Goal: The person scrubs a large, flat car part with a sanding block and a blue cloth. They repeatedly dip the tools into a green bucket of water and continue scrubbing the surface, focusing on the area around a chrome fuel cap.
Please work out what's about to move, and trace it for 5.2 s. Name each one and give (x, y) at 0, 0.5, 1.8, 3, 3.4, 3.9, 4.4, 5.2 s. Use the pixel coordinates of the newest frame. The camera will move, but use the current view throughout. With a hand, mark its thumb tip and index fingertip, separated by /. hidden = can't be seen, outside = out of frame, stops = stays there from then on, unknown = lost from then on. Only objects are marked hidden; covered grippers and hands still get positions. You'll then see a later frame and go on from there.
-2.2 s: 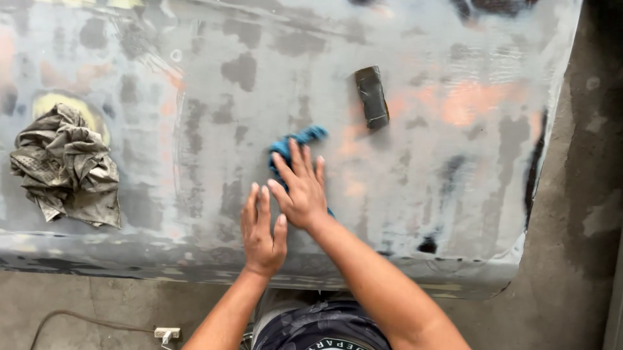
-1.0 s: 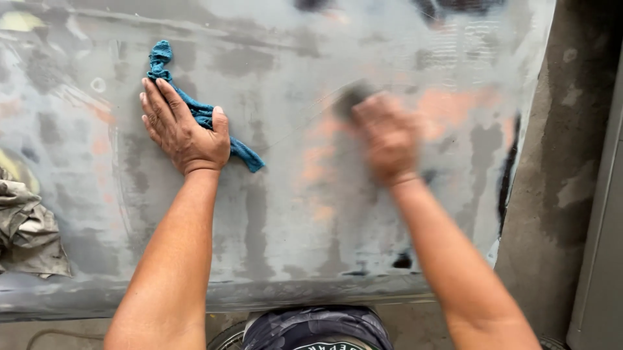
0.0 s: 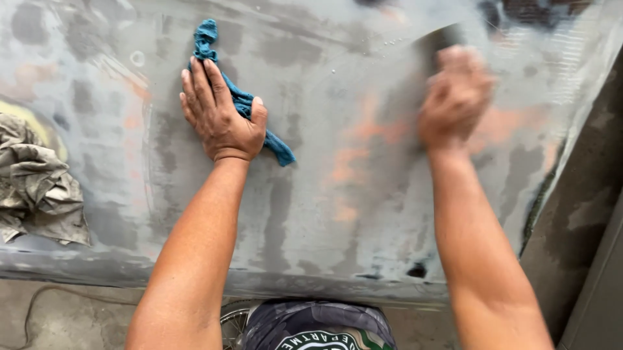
blue cloth: (238, 99) (240, 99) (237, 100) (241, 98) (238, 99) (239, 101) (237, 101) (457, 174)
black sanding block: (443, 51) (477, 81) (326, 47) (356, 143) (426, 115) (354, 76) (278, 114) (508, 172)
left hand: (258, 102)/(207, 61) (259, 102)/(209, 60) (254, 101)/(207, 61) (255, 101)/(208, 61) (255, 100)/(208, 61) (254, 102)/(206, 62) (252, 101)/(205, 61) (437, 202)/(471, 156)
right hand: (412, 90)/(413, 64) (451, 108)/(454, 90) (348, 81)/(332, 58) (377, 160)/(374, 141) (406, 143)/(417, 122) (374, 105)/(372, 78) (316, 122)/(298, 100) (485, 184)/(511, 169)

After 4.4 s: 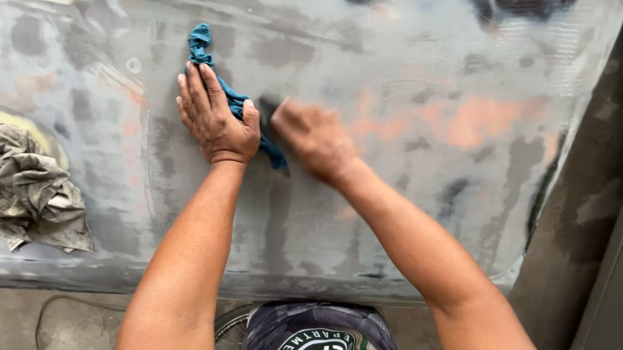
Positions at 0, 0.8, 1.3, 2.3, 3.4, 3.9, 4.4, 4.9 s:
blue cloth: (234, 102) (458, 167) (222, 112) (212, 130) stops
black sanding block: (274, 114) (508, 163) (461, 143) (305, 170) (259, 149) (315, 165) (367, 118) (416, 108)
left hand: (248, 101)/(200, 63) (438, 196)/(471, 148) (254, 116)/(202, 75) (231, 125)/(181, 104) stops
right hand: (313, 120)/(294, 99) (487, 177)/(512, 160) (450, 158)/(469, 138) (335, 180)/(311, 163) (293, 136)/(266, 122) (353, 163)/(330, 150) (377, 151)/(365, 133) (408, 138)/(407, 119)

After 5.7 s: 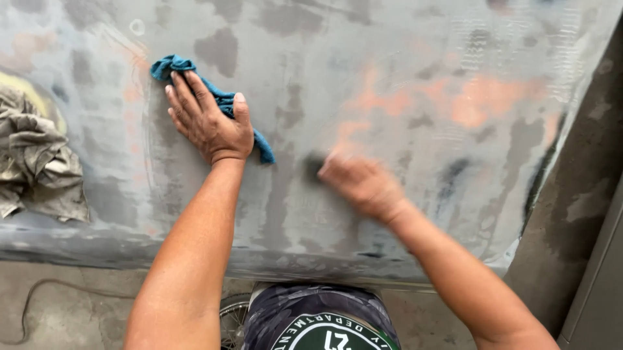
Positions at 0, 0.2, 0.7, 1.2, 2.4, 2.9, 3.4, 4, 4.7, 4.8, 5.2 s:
blue cloth: (220, 99) (222, 99) (242, 79) (392, 210) (250, 241) (349, 291) (491, 318) outside outside outside outside
black sanding block: (321, 168) (441, 70) (387, 147) (447, 176) (371, 239) (372, 281) (507, 316) outside outside outside outside
left hand: (240, 94)/(187, 70) (240, 92)/(188, 68) (272, 81)/(225, 35) (381, 241)/(405, 203) (255, 265)/(246, 237) (349, 302)/(351, 283) (488, 331)/(490, 311) outside outside outside outside
right hand: (354, 179)/(329, 167) (420, 98)/(432, 74) (388, 172)/(386, 150) (438, 188)/(451, 170) (369, 257)/(376, 239) (386, 293)/(380, 271) (509, 329)/(510, 307) outside outside outside outside

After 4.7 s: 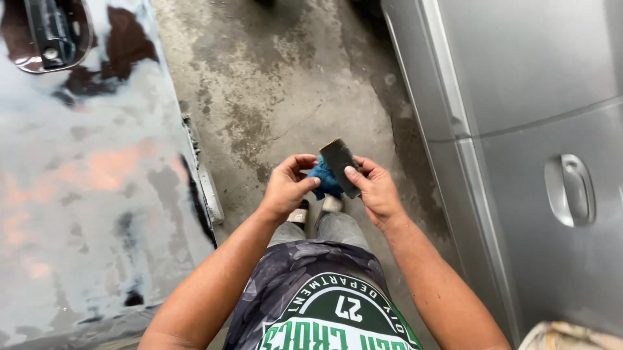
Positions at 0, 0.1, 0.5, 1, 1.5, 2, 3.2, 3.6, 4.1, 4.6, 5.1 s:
blue cloth: (323, 179) (318, 153) (315, 35) outside outside outside hidden outside outside outside outside
black sanding block: (342, 167) (344, 142) (345, 15) outside outside outside outside outside outside outside outside
left hand: (317, 181)/(316, 160) (305, 156)/(302, 138) (294, 54)/(285, 39) outside outside outside outside outside outside outside outside
right hand: (349, 170)/(344, 161) (349, 143)/(345, 135) (350, 16)/(345, 12) outside outside outside outside outside outside outside outside

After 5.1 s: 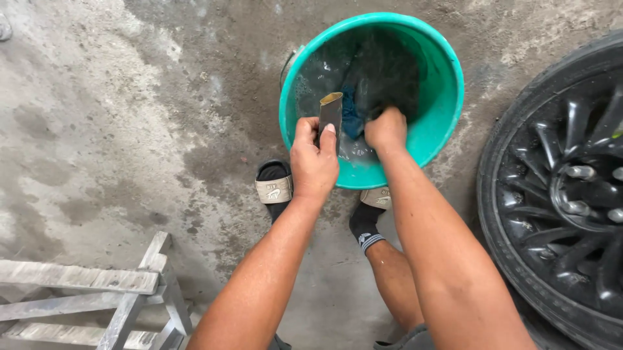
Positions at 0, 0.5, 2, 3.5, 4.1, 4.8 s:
blue cloth: (351, 112) (432, 280) hidden outside outside outside
black sanding block: (330, 120) (401, 188) hidden outside outside outside
left hand: (329, 127)/(323, 125) (391, 221)/(387, 205) unknown
right hand: (368, 123)/(374, 110) (487, 292)/(463, 230) unknown

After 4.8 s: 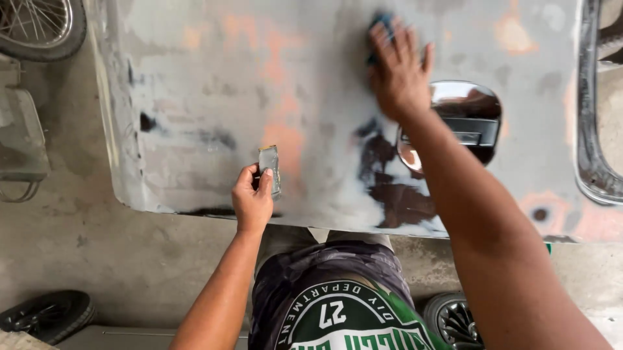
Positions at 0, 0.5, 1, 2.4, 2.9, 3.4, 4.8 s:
blue cloth: (383, 34) (241, 183) (352, 117) outside (248, 187) (410, 24) outside
black sanding block: (270, 169) (193, 116) (277, 135) (282, 93) (180, 127) (330, 47) outside
left hand: (269, 171)/(265, 169) (194, 123)/(192, 111) (277, 168)/(283, 139) (279, 120)/(280, 95) (198, 141)/(186, 125) (315, 78)/(327, 53) (310, 10)/outside
right hand: (369, 78)/(369, 40) (254, 213)/(234, 190) (339, 145)/(343, 119) (407, 15)/outside (274, 193)/(251, 188) (401, 45)/(419, 9) (411, 19)/outside

